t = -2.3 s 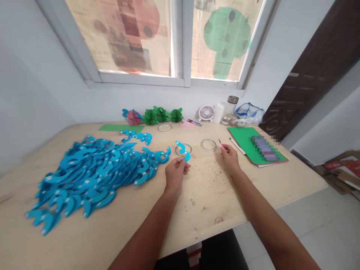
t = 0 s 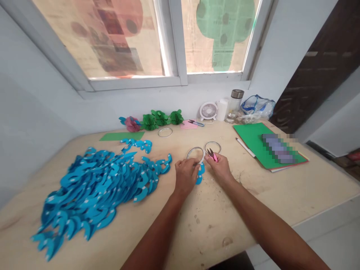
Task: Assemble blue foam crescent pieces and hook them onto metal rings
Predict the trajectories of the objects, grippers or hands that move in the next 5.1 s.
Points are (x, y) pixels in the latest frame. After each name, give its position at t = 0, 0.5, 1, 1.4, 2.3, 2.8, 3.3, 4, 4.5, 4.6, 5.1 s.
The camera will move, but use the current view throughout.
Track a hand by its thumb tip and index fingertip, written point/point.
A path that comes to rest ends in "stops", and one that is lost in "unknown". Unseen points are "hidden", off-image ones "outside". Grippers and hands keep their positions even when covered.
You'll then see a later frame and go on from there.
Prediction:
pink thread snips: (213, 155) (215, 156) (215, 153) (207, 157) (208, 158) (208, 156) (206, 157) (206, 157) (205, 157) (205, 157) (208, 153)
left hand: (198, 166)/(200, 163) (197, 164)/(201, 158) stops
right hand: (206, 158)/(208, 162) (207, 157)/(210, 161) (212, 152)/(208, 153) (209, 154)/(203, 162) (208, 154)/(205, 163) (211, 152)/(205, 160) (207, 155)/(202, 162) (207, 156)/(203, 162) (205, 158)/(201, 165) (205, 158)/(201, 165) (209, 155)/(207, 161)

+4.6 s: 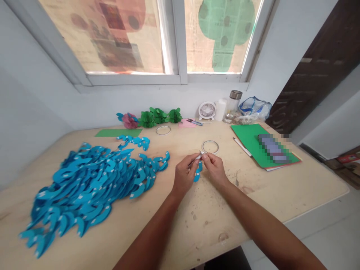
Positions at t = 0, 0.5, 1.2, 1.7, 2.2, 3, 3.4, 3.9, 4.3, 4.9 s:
pink thread snips: (204, 154) (208, 151) (209, 159) (195, 168) (195, 170) (197, 171) (198, 171) (197, 170) (197, 172) (203, 162)
thin white ring (tape roll): (196, 157) (193, 156) (193, 147) stops
left hand: (199, 162)/(201, 155) (198, 159)/(199, 153) (192, 161)/(192, 157) (187, 162)/(189, 164) (188, 165)/(188, 168) (186, 161)/(183, 159) (190, 167)/(186, 156) (188, 164)/(180, 152) (190, 169)/(185, 150) (186, 166)/(180, 149)
right hand: (203, 156)/(199, 162) (207, 153)/(205, 159) (202, 159)/(202, 162) (192, 170)/(193, 166) (190, 173)/(193, 169) (191, 173)/(194, 171) (192, 173)/(197, 172) (193, 171)/(197, 171) (192, 174)/(197, 172) (199, 163)/(204, 165)

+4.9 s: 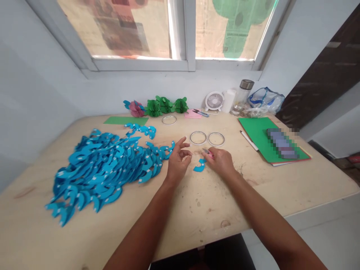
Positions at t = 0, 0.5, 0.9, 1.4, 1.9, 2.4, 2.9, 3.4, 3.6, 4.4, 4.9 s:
pink thread snips: (208, 153) (219, 145) (226, 151) stops
left hand: (192, 156)/(186, 139) (197, 159)/(192, 145) (195, 156)/(188, 144) (195, 156)/(188, 144) (193, 155)/(185, 143) (195, 156)/(187, 143) (197, 156)/(189, 143) (201, 167)/(200, 148) (200, 171)/(203, 149) (197, 171)/(201, 147) (197, 168)/(199, 145)
right hand: (204, 154)/(209, 157) (221, 144)/(223, 143) (206, 154)/(203, 154) (204, 156)/(202, 157) (204, 156)/(201, 156) (204, 156)/(201, 156) (203, 157)/(204, 159) (211, 149)/(210, 152) (210, 151)/(208, 150) (208, 156)/(205, 147) (207, 157)/(203, 146)

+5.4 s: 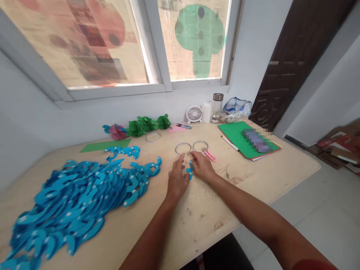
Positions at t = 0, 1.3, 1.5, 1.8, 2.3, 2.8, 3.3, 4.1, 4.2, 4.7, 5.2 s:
blue foam crescent piece: (190, 170) (190, 170) (190, 170) (190, 170) (188, 175) (186, 174) (192, 168) (184, 158) (179, 156) (171, 157) (179, 156)
left hand: (187, 175)/(185, 154) (187, 169)/(181, 160) (188, 170)/(182, 161) (187, 168)/(182, 160) (190, 170)/(184, 161) (185, 168)/(177, 159) (190, 165)/(191, 166) (186, 164)/(188, 170) (182, 162)/(185, 168) (183, 162)/(188, 164) (186, 166)/(190, 165)
right hand: (194, 164)/(189, 154) (195, 165)/(188, 157) (197, 162)/(190, 153) (197, 157)/(192, 151) (196, 154)/(191, 151) (195, 154)/(192, 150) (204, 145)/(200, 141) (201, 148)/(198, 145) (196, 153)/(193, 153) (187, 164)/(184, 163) (188, 166)/(187, 165)

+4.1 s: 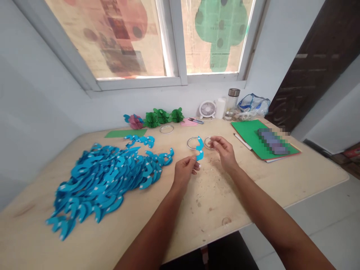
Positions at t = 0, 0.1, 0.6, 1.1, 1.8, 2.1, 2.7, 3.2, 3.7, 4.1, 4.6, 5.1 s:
blue foam crescent piece: (200, 149) (196, 148) (190, 147) (197, 148) stops
right hand: (214, 143)/(210, 140) (208, 148)/(205, 147) (198, 157)/(195, 156) (199, 159)/(198, 159) (200, 160)/(198, 161) (199, 160)/(198, 161) (200, 160)/(199, 161) (200, 161)/(198, 161) (200, 161)/(199, 163) (197, 159)/(197, 162) (200, 156)/(199, 157) (200, 154)/(201, 158)

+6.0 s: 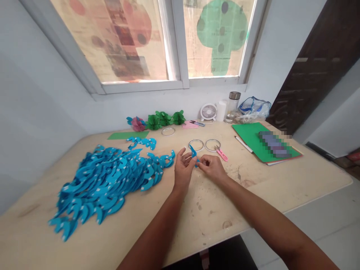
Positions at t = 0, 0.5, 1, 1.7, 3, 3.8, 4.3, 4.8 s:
blue foam crescent piece: (194, 154) (190, 162) (194, 163) (197, 165) stops
left hand: (195, 157)/(186, 149) (192, 160)/(183, 149) (196, 160)/(186, 149) (199, 161)/(192, 151) (198, 163)/(193, 152) (198, 162)/(195, 156) (198, 163)/(199, 160) (199, 163)/(200, 160)
right hand: (197, 164)/(202, 169) (194, 167)/(199, 173) (200, 158)/(200, 156) (201, 159)/(202, 161) stops

